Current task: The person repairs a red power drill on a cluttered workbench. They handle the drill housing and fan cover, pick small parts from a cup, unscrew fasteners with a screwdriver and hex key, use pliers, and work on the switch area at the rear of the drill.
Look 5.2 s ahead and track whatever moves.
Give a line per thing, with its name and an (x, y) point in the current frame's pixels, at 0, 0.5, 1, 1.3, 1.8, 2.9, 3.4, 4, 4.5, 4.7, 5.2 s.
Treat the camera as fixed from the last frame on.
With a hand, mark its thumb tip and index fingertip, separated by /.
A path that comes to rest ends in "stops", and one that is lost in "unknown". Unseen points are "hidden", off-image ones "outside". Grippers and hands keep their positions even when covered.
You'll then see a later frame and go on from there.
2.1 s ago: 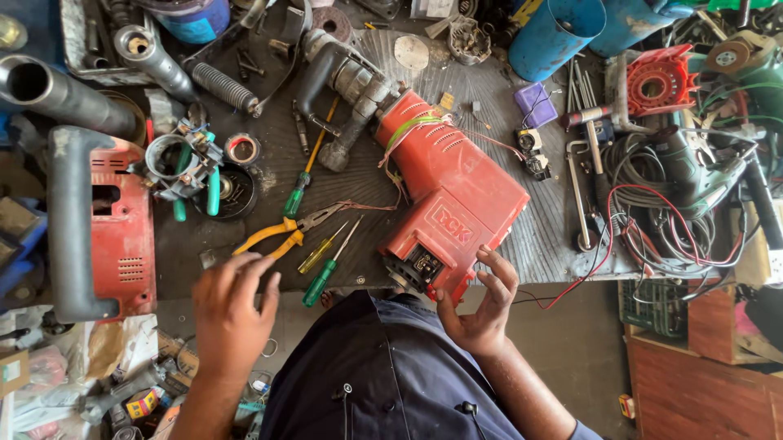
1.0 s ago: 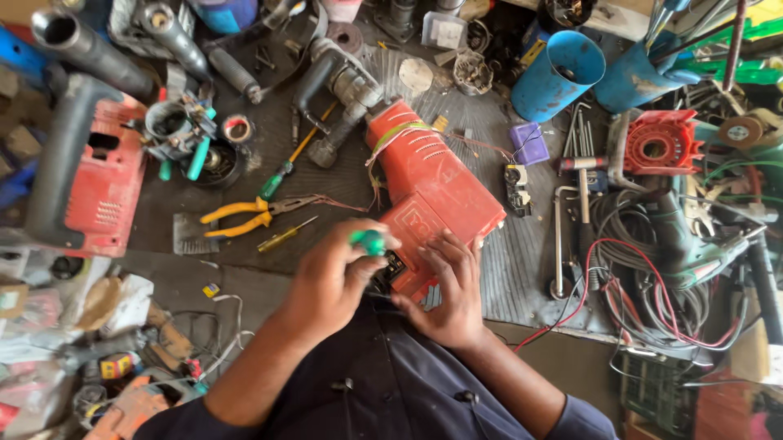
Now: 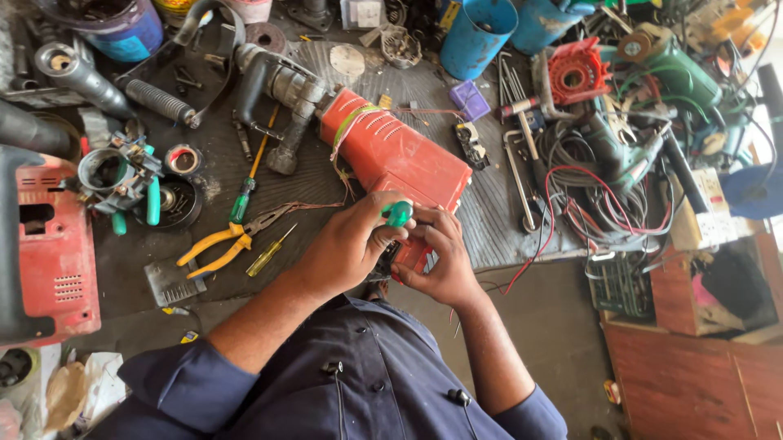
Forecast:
green-handled screwdriver: (396, 216) (401, 215) (396, 216) (393, 216) (402, 216) hidden (411, 224) (398, 220) (388, 217) hidden hidden
left hand: (399, 229)/(403, 201) (401, 229)/(407, 203) (396, 230)/(403, 204) (397, 230)/(402, 204) (403, 238)/(404, 213) (395, 244)/(400, 227) (401, 246)/(395, 229) (394, 247)/(399, 233) (386, 242)/(389, 215) (387, 245)/(390, 215) (394, 244)/(423, 202)
right hand: (399, 271)/(407, 229) (399, 266)/(408, 234) (398, 266)/(406, 230) (397, 265)/(405, 230) (469, 201)/(441, 189) (422, 207)/(418, 235) (438, 207)/(422, 215) (410, 198)/(402, 216) (399, 222)/(393, 221) (396, 215)/(391, 237) (431, 213)/(368, 203)

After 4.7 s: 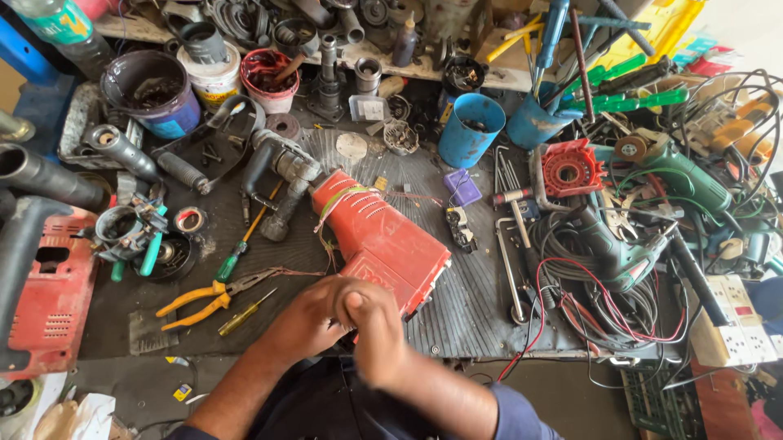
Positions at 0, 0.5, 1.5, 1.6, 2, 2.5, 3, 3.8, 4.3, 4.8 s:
green-handled screwdriver: hidden hidden (347, 298) (353, 293) (362, 301) (375, 289) (416, 271) (449, 299) (423, 325) (388, 376)
left hand: (358, 322)/(361, 293) (331, 324)/(357, 287) (349, 311)/(347, 269) (328, 295)/(328, 267) (343, 328)/(339, 307) (351, 321)/(346, 308) (310, 313)/(307, 306) (283, 353)/(289, 346) (190, 276)/(191, 264) (323, 293)/(321, 298)
right hand: (341, 295)/(342, 316) (376, 297)/(326, 280) (350, 314)/(349, 303) (355, 312)/(347, 301) (349, 316)/(349, 301) (369, 305)/(358, 297) (399, 294)/(393, 282) (433, 320)/(433, 314) (418, 338)/(422, 335) (394, 375)/(399, 348)

